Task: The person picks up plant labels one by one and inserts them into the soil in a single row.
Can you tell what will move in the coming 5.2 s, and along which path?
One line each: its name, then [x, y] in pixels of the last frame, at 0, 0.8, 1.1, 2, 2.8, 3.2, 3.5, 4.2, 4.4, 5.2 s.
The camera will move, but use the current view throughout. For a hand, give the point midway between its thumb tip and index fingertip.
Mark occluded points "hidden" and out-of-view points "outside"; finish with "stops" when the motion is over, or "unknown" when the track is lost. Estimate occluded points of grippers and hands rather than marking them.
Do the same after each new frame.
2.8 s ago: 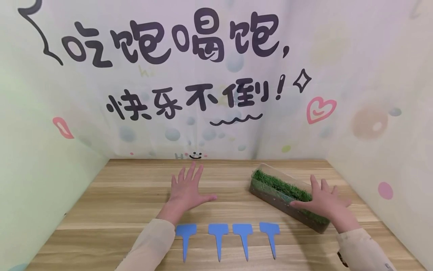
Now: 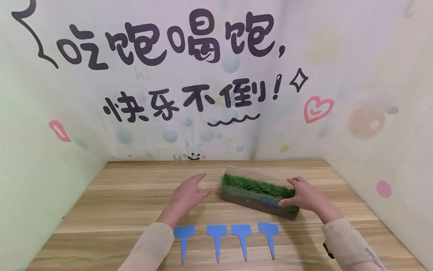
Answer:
clear rectangular planter with grass and soil: [260, 193] [246, 194] [241, 194] [235, 197] stops
left hand: [208, 181] [204, 178] [203, 180] [197, 183] [204, 178] [217, 178] [225, 179] [243, 187] [246, 191] [257, 204]
right hand: [282, 191] [267, 190] [262, 190] [257, 190] [264, 187] stops

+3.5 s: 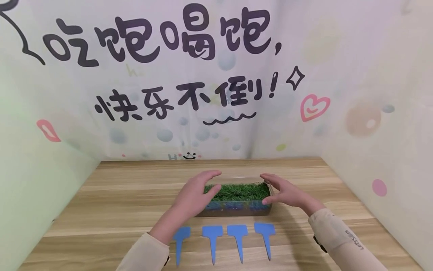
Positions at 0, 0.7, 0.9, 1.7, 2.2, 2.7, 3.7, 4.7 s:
blue T-shaped plant label: [265, 233] [265, 233] [265, 233] [265, 233] [265, 233] [265, 233] [265, 233] [276, 237]
left hand: [221, 179] [239, 187] [242, 192] [254, 204] [260, 216] [264, 226] [267, 243] [263, 243]

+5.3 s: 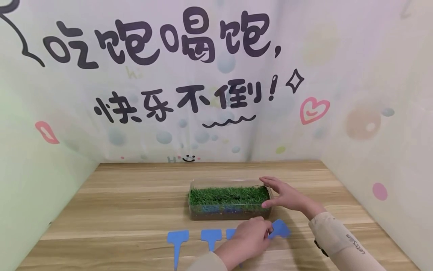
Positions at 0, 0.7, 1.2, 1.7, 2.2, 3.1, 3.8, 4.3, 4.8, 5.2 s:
blue T-shaped plant label: [278, 230] [270, 207] [258, 184] [259, 179] [260, 184] [261, 186] [260, 190] stops
left hand: [271, 237] [265, 215] [258, 188] [258, 183] [257, 188] [256, 190] [257, 194] [255, 190] [251, 188] [247, 188]

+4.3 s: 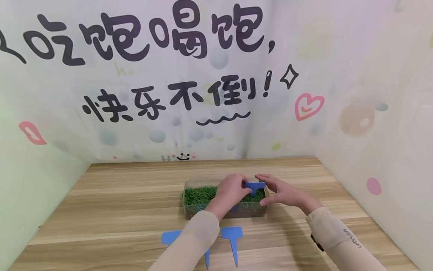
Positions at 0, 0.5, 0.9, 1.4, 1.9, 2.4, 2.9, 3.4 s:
left hand: [250, 188] [245, 187] [242, 186] [240, 187] [235, 188] [237, 189] [242, 197] [244, 211]

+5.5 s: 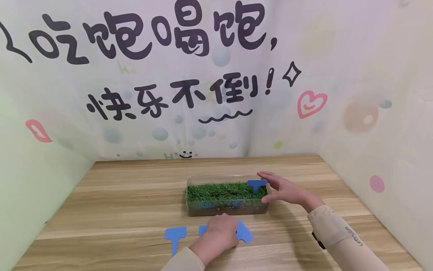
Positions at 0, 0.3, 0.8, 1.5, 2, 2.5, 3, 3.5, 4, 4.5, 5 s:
blue T-shaped plant label: [242, 233] [243, 230] [247, 213] [236, 184] [237, 177] [237, 181] [237, 185] stops
left hand: [232, 239] [233, 237] [241, 219] [235, 186] [236, 180] [235, 184] [235, 187] [236, 187] [235, 188] [234, 185] [229, 183]

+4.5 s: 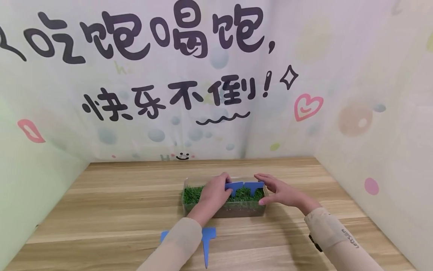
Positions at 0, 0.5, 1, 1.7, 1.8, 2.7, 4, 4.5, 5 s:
left hand: [231, 187] [227, 185] [225, 183] [222, 186] [222, 187] [217, 200] [213, 220] [212, 230] [207, 239]

